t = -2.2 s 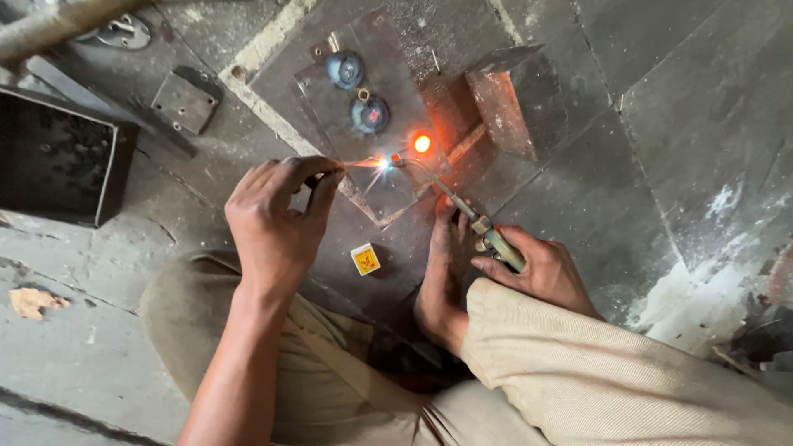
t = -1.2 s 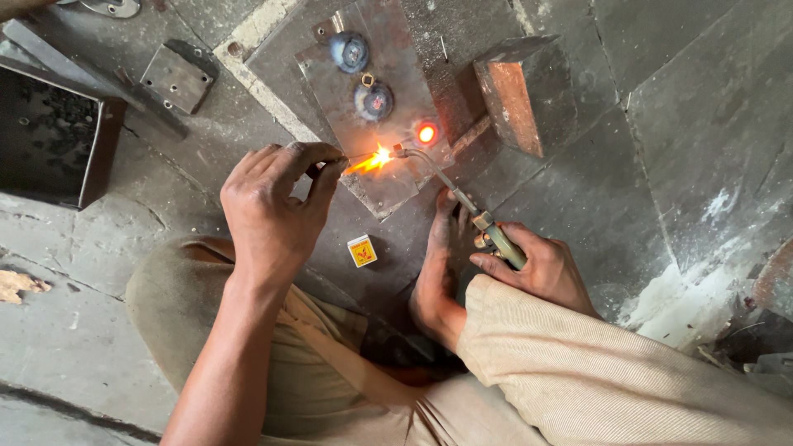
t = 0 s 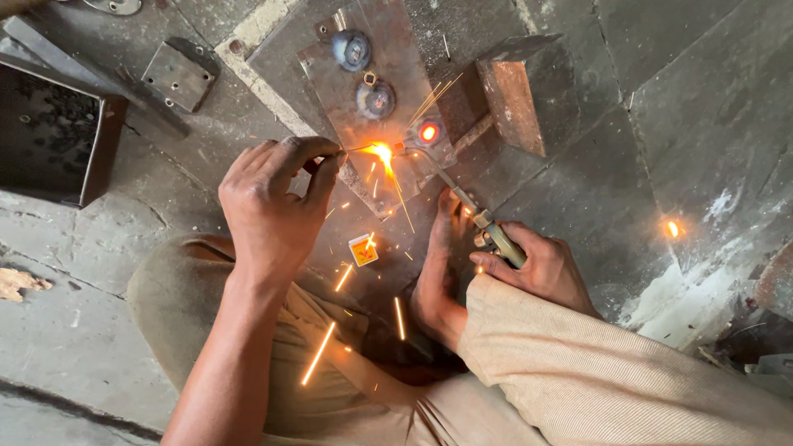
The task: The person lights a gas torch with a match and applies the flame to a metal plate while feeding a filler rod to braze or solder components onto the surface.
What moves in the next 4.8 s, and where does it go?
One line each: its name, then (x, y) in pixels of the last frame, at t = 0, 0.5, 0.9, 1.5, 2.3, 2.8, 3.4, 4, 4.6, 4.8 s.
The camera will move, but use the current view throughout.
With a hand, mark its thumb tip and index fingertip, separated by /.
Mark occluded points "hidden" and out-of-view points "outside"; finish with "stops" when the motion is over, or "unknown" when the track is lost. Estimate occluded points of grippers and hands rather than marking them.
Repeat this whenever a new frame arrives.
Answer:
gas welding torch: (481, 219) (479, 218) (480, 217) (479, 216) (476, 214) (473, 212) (585, 148) outside outside outside
thin filler wire: (348, 150) (350, 156) (351, 153) (351, 149) (351, 150) (348, 148) (219, 91) hidden hidden hidden
flat metal plate with domed parts: (374, 108) (374, 108) (374, 108) (374, 108) (374, 108) (374, 108) (374, 108) outside hidden hidden
left hand: (337, 160)/(328, 151) (341, 163)/(333, 154) (341, 160)/(333, 152) (339, 159)/(332, 148) (338, 159)/(331, 148) (336, 157)/(328, 146) (203, 95)/(191, 91) (352, 96)/(360, 110) unknown
right hand: (475, 259)/(489, 240) (472, 258)/(488, 242) (472, 258)/(489, 240) (471, 256)/(485, 237) (469, 253)/(484, 235) (467, 252)/(480, 232) (547, 195)/(557, 183) (744, 167)/(740, 170) (778, 70)/(766, 76) (781, 45)/(769, 56)

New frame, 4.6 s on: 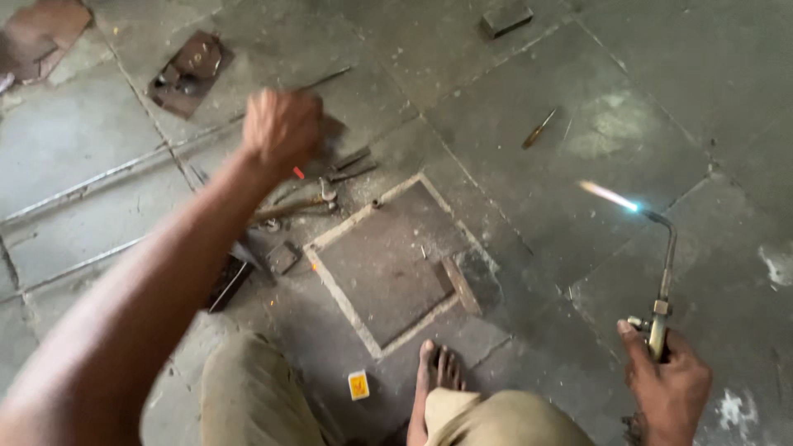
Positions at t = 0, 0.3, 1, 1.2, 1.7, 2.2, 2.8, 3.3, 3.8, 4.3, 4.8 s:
gas welding torch: (662, 305) (677, 294) (666, 262) (686, 258) (633, 236) (576, 213) (527, 289) (504, 286) (501, 292) stops
sooty red brick: (471, 284) (471, 284) (432, 270) (410, 253) (402, 250) stops
long steel rod: (68, 271) (68, 271) (68, 271) (68, 271) (9, 351) (124, 297) (285, 310) (296, 293) (305, 294) stops
left hand: (318, 116)/(302, 120) (316, 58)/(303, 27) (419, 274)/(458, 264) (398, 263)/(428, 251) (119, 310)/(103, 300) (193, 278)/(194, 274) (376, 273)/(361, 287) (363, 282)/(357, 304) (360, 291)/(352, 321) stops
right hand: (625, 325)/(635, 332) (644, 316)/(652, 324) (632, 286)/(645, 295) (622, 253)/(635, 264) unknown

